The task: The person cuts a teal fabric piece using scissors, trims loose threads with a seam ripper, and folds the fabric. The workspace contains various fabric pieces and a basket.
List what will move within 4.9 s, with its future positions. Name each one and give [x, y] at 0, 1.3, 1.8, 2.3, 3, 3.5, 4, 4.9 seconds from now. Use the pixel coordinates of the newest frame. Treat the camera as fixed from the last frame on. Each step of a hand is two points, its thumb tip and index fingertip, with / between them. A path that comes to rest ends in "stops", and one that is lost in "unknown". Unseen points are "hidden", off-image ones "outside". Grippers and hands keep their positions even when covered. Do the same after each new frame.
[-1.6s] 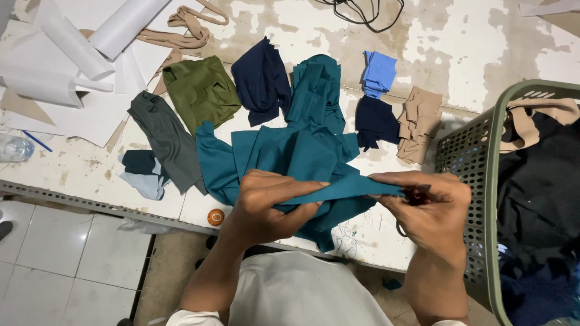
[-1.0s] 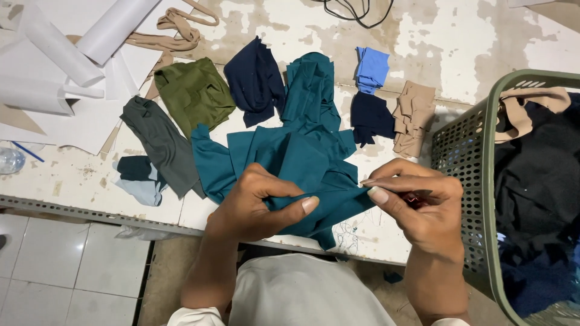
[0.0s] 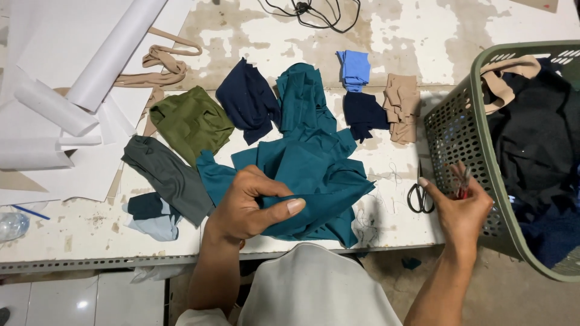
teal fabric piece: [315, 197] [350, 169] [349, 159] [324, 147] [314, 159] [309, 191] [320, 204] [328, 214]
red thread snips: [462, 184] [556, 116] [551, 105] [549, 98] [490, 121] [389, 169] [382, 186] [378, 213]
left hand: [300, 204]/[295, 216] [290, 163]/[298, 159] [252, 161]/[253, 166] [213, 133]/[216, 124] [232, 129]/[200, 169] [301, 155]/[296, 173] [319, 170]/[318, 181] [357, 219]/[356, 210]
right hand: [428, 175]/[451, 164] [515, 111]/[514, 115] unknown

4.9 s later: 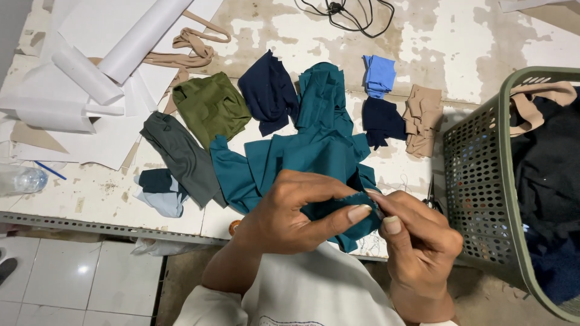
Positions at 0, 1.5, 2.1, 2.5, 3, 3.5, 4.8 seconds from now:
red thread snips: [384, 211] [388, 200] stops
left hand: [362, 210]/[362, 202] [367, 197]/[368, 194] [370, 196]/[371, 190] [371, 194]/[371, 192] [371, 193]/[371, 190] [371, 193]/[369, 192] [373, 197]/[369, 195]
right hand: [389, 219]/[375, 191] [393, 206]/[379, 185] [392, 204]/[380, 186] [391, 203]/[379, 186] stops

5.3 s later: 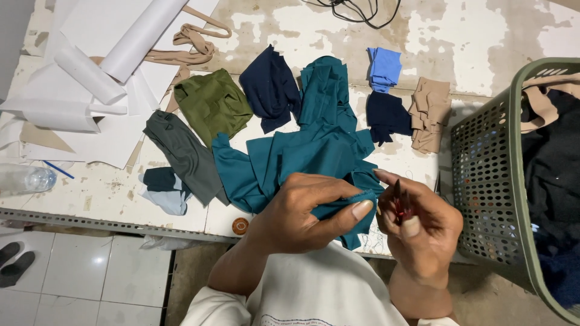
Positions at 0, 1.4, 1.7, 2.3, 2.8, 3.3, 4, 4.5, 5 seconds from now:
teal fabric piece: [333, 206] [338, 204] [333, 204] [327, 194] [314, 180] [275, 152] [279, 138] [318, 180] [330, 187]
red thread snips: [400, 203] [408, 207] [384, 209] [373, 178] [360, 187] [366, 188] [408, 195] [406, 177] [402, 166]
left hand: [366, 209]/[366, 202] [360, 192]/[362, 200] [350, 181]/[355, 188] [335, 183]/[327, 183] [299, 131]/[300, 129] [183, 24]/[182, 32] outside/[151, 4] [312, 139]/[308, 118] [351, 154]/[351, 169]
right hand: [398, 215]/[389, 177] [379, 219]/[386, 176] [351, 207]/[355, 198] [347, 199]/[346, 178] [335, 203]/[333, 185] [342, 199]/[383, 195] [379, 202]/[384, 194] [381, 185]/[375, 172] [372, 187]/[373, 161]

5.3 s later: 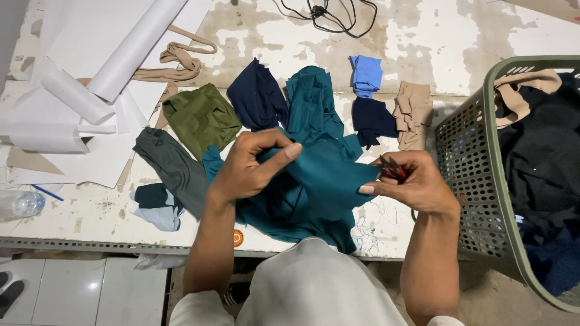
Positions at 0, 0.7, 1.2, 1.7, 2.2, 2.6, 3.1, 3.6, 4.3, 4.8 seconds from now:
teal fabric piece: [317, 183] [321, 192] [324, 188] [325, 187] [328, 191] [329, 194] [331, 193] [335, 194] [338, 193] [338, 190]
red thread snips: [391, 169] [384, 158] [388, 155] [372, 198] [370, 204] [373, 205] [375, 204] [377, 204] [381, 203] [380, 199]
left hand: [301, 150]/[299, 163] [340, 178]/[334, 182] [335, 171]/[337, 171] [347, 188]/[346, 181] [352, 197]/[346, 198] [356, 200]/[343, 207] [358, 200]/[344, 207] [362, 202]/[359, 202] [367, 200]/[347, 212] [369, 195]/[335, 212]
right hand: [366, 186]/[367, 176] [353, 165]/[357, 158] [365, 152]/[359, 139] [379, 191]/[359, 175] [374, 211]/[367, 191] [376, 212]/[368, 193] [379, 209]/[369, 195] [379, 212]/[372, 193] [385, 212]/[377, 192] [382, 206]/[376, 190]

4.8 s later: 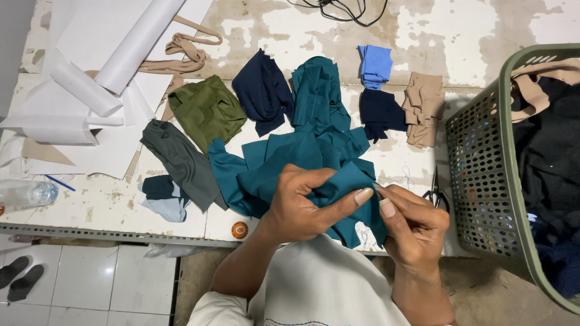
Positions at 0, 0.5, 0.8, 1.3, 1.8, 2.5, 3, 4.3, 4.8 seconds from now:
left hand: [367, 193]/[332, 210] [369, 192]/[324, 209] [370, 194]/[321, 209] [370, 195]/[329, 211] [369, 195]/[334, 209] [362, 185]/[327, 204] [364, 186]/[324, 207] [366, 190]/[336, 205] [367, 194]/[344, 205]

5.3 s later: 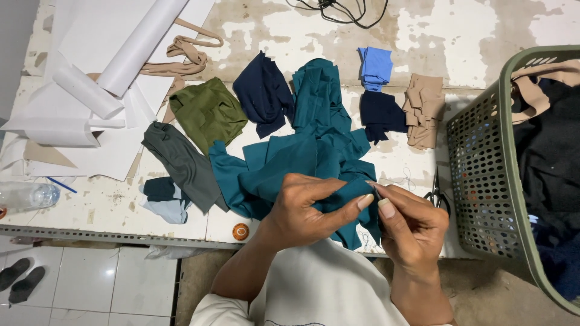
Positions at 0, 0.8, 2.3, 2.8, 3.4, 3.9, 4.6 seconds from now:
teal fabric piece: [341, 197] [325, 186] stops
red thread snips: [381, 197] [401, 197] [398, 180] [406, 182] [380, 183] [380, 179] [369, 186]
left hand: [366, 200]/[353, 200] [342, 170]/[331, 188] [330, 155]/[325, 161] [328, 161]/[315, 185] [347, 175]/[326, 200] [340, 173]/[315, 201] [343, 176]/[323, 195]
right hand: [383, 204]/[375, 184] [368, 197]/[379, 170] [364, 181]/[372, 169] [371, 184]/[379, 165] [348, 176]/[346, 173] [388, 174]/[364, 161] [372, 188]/[364, 174]

